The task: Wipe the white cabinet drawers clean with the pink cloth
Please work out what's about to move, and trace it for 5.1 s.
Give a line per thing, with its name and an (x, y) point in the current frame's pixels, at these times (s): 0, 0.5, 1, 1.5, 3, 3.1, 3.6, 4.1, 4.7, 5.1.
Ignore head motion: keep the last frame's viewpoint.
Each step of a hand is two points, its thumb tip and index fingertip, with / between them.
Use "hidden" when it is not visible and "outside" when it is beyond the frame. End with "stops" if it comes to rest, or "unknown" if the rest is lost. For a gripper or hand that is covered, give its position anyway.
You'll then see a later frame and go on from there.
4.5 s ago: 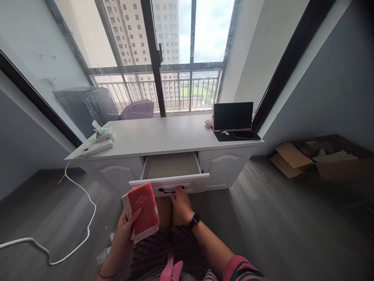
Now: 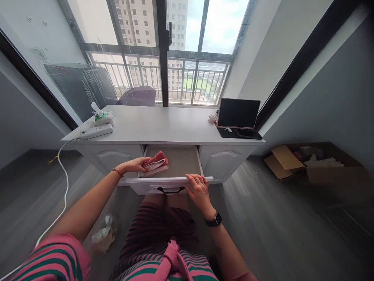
pink cloth: (155, 164) (147, 187) (136, 213) (135, 189) (153, 198) (143, 197) (181, 191) (154, 191) (136, 214) (143, 212)
white drawer with black handle: (170, 183) (169, 183) (168, 184) (170, 184) (169, 183) (169, 184) (169, 184) (169, 184) (171, 184) (172, 168)
right hand: (186, 184)/(185, 175) (197, 180)/(197, 177) (197, 181)/(196, 178) (199, 180)/(197, 178) (205, 176)/(198, 177) (205, 176)/(198, 177) (204, 176)/(198, 178) (203, 177)/(198, 177) (167, 197)/(165, 191) (168, 175)/(166, 174)

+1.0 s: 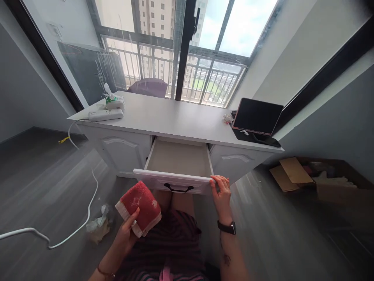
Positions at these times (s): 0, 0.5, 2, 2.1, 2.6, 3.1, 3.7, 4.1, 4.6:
pink cloth: (140, 207) (142, 180) (158, 192) (148, 190) (191, 189) (162, 185) (139, 208) (147, 206) (146, 216)
white drawer with black handle: (177, 180) (178, 181) (178, 180) (178, 180) (177, 180) (177, 180) (179, 181) (181, 163) (181, 150)
left hand: (139, 208)/(143, 201) (146, 188)/(134, 175) (154, 195)/(162, 189) (143, 192)/(150, 186) (187, 191)/(195, 183) (157, 188)/(163, 179) (131, 213)/(136, 201) (140, 209)/(143, 198) (139, 218)/(144, 206)
right hand: (212, 181)/(210, 177) (214, 181)/(210, 178) (222, 177)/(213, 177) (222, 177)/(213, 177) (221, 177)/(212, 178) (220, 177)/(212, 177) (175, 194)/(173, 188) (176, 171)/(174, 169) (177, 151)/(177, 152)

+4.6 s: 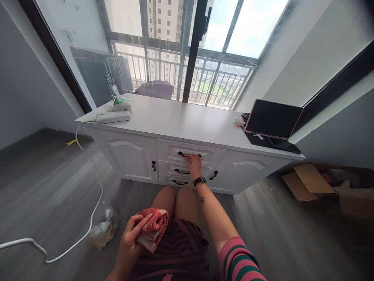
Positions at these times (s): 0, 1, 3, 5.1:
pink cloth: (153, 227) (145, 239) (190, 185) (183, 193)
white drawer with black handle: (182, 171) (182, 171) (179, 198) (182, 199)
left hand: (145, 230)/(151, 216) (148, 246)/(151, 232) (190, 187)/(191, 185) (180, 197)/(185, 194)
right hand: (186, 155)/(185, 156) (188, 244)/(183, 242) (177, 210)/(174, 210) (180, 213)/(177, 214)

